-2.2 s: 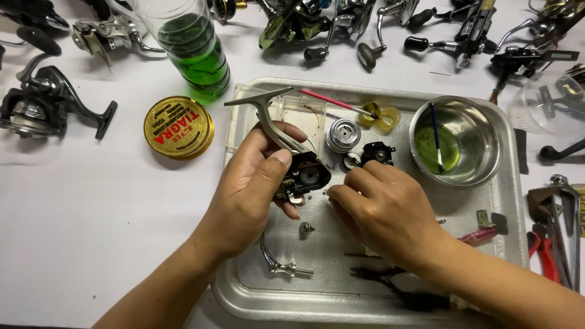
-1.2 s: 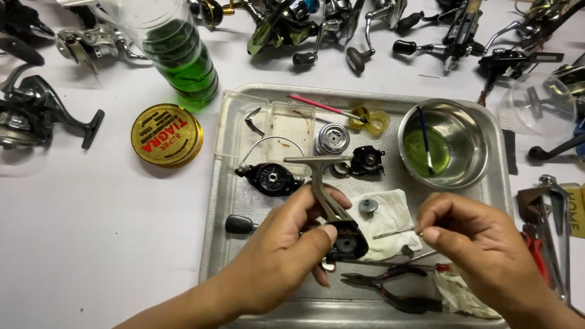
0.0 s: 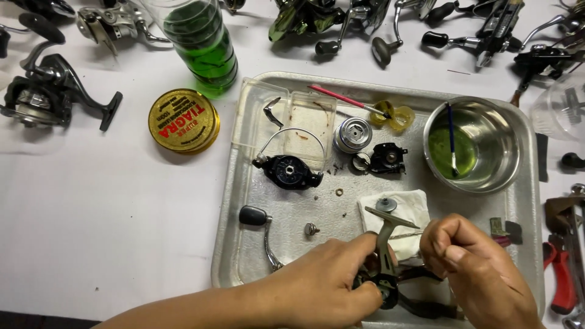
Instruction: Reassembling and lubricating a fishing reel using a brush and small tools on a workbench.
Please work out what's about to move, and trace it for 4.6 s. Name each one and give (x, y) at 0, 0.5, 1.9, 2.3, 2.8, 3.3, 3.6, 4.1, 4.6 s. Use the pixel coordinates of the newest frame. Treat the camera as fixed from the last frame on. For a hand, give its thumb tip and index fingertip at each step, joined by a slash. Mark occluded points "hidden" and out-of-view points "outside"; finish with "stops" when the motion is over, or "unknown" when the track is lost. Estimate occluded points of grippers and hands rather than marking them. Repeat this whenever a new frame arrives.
spinning reel body with silver foot: (386, 267) (342, 209) (370, 242) (371, 242) (265, 137) (247, 113) (243, 105) (286, 145) (385, 204)
left hand: (374, 288)/(370, 278) (331, 232)/(357, 196) (362, 261)/(381, 237) (365, 260)/(381, 235) (253, 162)/(269, 117) (236, 132)/(248, 100) (233, 122)/(243, 97) (275, 176)/(289, 127) (379, 225)/(397, 187)
right hand: (451, 250)/(441, 255) (429, 240)/(426, 244) (389, 253)/(381, 250) (408, 252)/(403, 248) (399, 216)/(393, 214) (349, 99)/(347, 116) (332, 112)/(330, 116) (463, 137)/(459, 153) (483, 227)/(469, 230)

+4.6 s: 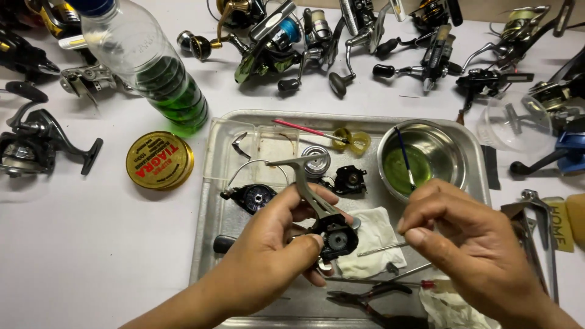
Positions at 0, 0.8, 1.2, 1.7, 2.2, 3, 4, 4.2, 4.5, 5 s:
spinning reel body with silver foot: (326, 219) (342, 227) (343, 230) (343, 232) (343, 231) stops
left hand: (320, 239)/(337, 203) (345, 245)/(352, 216) (348, 251)/(353, 222) (345, 252)/(355, 223) (342, 250)/(353, 219) (346, 250)/(352, 223) (339, 254)/(355, 218) (342, 254)/(353, 216) (344, 259)/(352, 223) (344, 256)/(350, 223)
right hand: (409, 232)/(401, 236) (359, 238)/(353, 231) (359, 242)/(354, 233) (356, 238)/(356, 234) (367, 231)/(362, 229) (359, 245)/(356, 235) (360, 245)/(358, 244) (355, 245)/(355, 244) (354, 244)/(354, 241) (354, 247)/(354, 239)

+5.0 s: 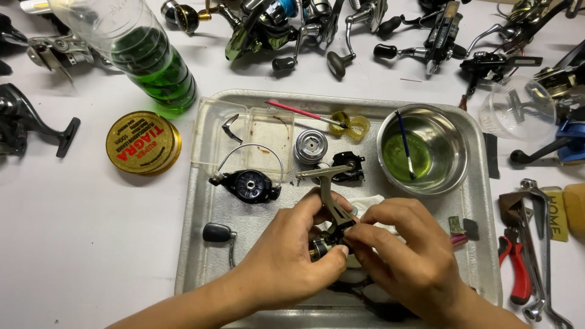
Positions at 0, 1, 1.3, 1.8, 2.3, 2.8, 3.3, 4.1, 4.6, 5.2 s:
left hand: (344, 248)/(350, 214) (341, 240)/(348, 206) (344, 237)/(346, 205) (346, 242)/(348, 207) (350, 248)/(351, 212) (348, 252)/(353, 213) (348, 254)/(352, 211) (349, 247)/(350, 209) (343, 243)/(348, 206) (339, 235)/(343, 201)
right hand: (354, 238)/(355, 230) (371, 230)/(373, 228) (370, 220)/(366, 220) (367, 228)/(360, 228) (355, 241)/(369, 241) (360, 249)/(370, 255) (360, 246)/(363, 244) (352, 240)/(382, 246) (377, 228)/(383, 218) (450, 254)/(441, 246)

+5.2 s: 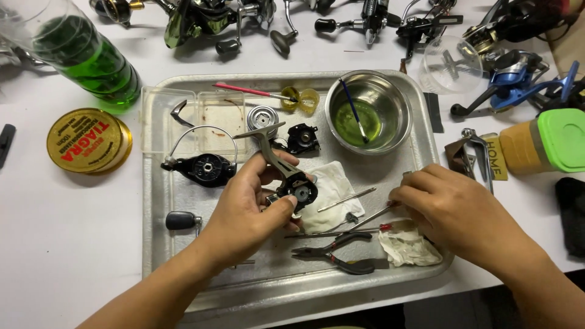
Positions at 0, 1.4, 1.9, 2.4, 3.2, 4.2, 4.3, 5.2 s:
spinning reel body with silver foot: (290, 177) (287, 175) (288, 178) (286, 173) (280, 166) stops
long screwdriver with clear red handle: (350, 232) (350, 232) (350, 232) (409, 230) (421, 234) (377, 230) (375, 230) (371, 231)
crumpled stained tissue: (408, 247) (410, 246) (392, 246) (422, 237) (374, 233) stops
left hand: (295, 198)/(297, 167) (292, 198)/(291, 165) (294, 200)/(296, 169) (296, 196)/(291, 167) (291, 189)/(281, 157) stops
right hand: (406, 205)/(397, 199) (429, 259)/(433, 255) (391, 228)/(391, 220) (458, 239)/(448, 225) (434, 259)/(437, 228) (405, 241)/(392, 226) (402, 242)/(391, 227) (401, 246)/(391, 228)

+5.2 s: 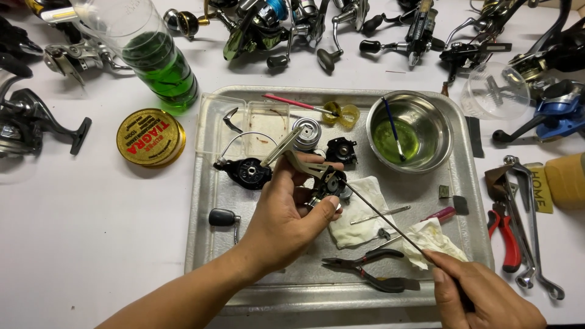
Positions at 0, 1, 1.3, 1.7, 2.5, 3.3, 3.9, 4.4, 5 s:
long screwdriver with clear red handle: (414, 245) (413, 246) (413, 246) (413, 247) (419, 245) (416, 240) (421, 248) (425, 249) (430, 248)
left hand: (336, 200)/(325, 167) (340, 206)/(331, 172) (340, 206)/(331, 173) (340, 206)/(332, 175) (337, 203)/(329, 171) (338, 206)/(331, 173) (329, 195)/(330, 174) (328, 197)/(333, 175) (334, 203)/(336, 181)
right hand: (438, 266)/(427, 247) (435, 262)/(426, 247) (437, 264)/(427, 247) (434, 264)/(425, 247) (438, 263)/(434, 248) (434, 257)/(432, 243) (440, 261)/(436, 249) (444, 273)/(438, 246) (454, 268)/(452, 248)

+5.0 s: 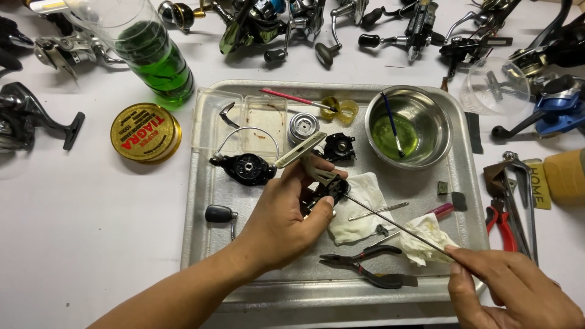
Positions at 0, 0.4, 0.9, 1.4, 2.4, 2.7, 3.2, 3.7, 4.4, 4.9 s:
spinning reel body with silver foot: (324, 179) (326, 181) (326, 181) (326, 181) (326, 188) (328, 190) (329, 196) stops
long screwdriver with clear red handle: (429, 244) (425, 247) (425, 247) (430, 249) (432, 249) (434, 249) (433, 250) (433, 255) (432, 258) (429, 268)
left hand: (332, 199)/(335, 177) (334, 202)/(341, 182) (334, 203)/(338, 179) (332, 201)/(336, 176) (329, 217)/(338, 177) (329, 218)/(339, 179) (326, 224)/(341, 185) (327, 227)/(344, 191) (327, 225)/(343, 190) (328, 222)/(342, 188)
right hand: (453, 264)/(451, 244) (445, 267)/(443, 247) (445, 272)/(445, 249) (459, 270)/(451, 254) (470, 269)/(465, 251) (477, 266)/(470, 249) (478, 265)/(467, 246) (476, 268)/(467, 250) (472, 273)/(462, 257) (470, 295)/(458, 266)

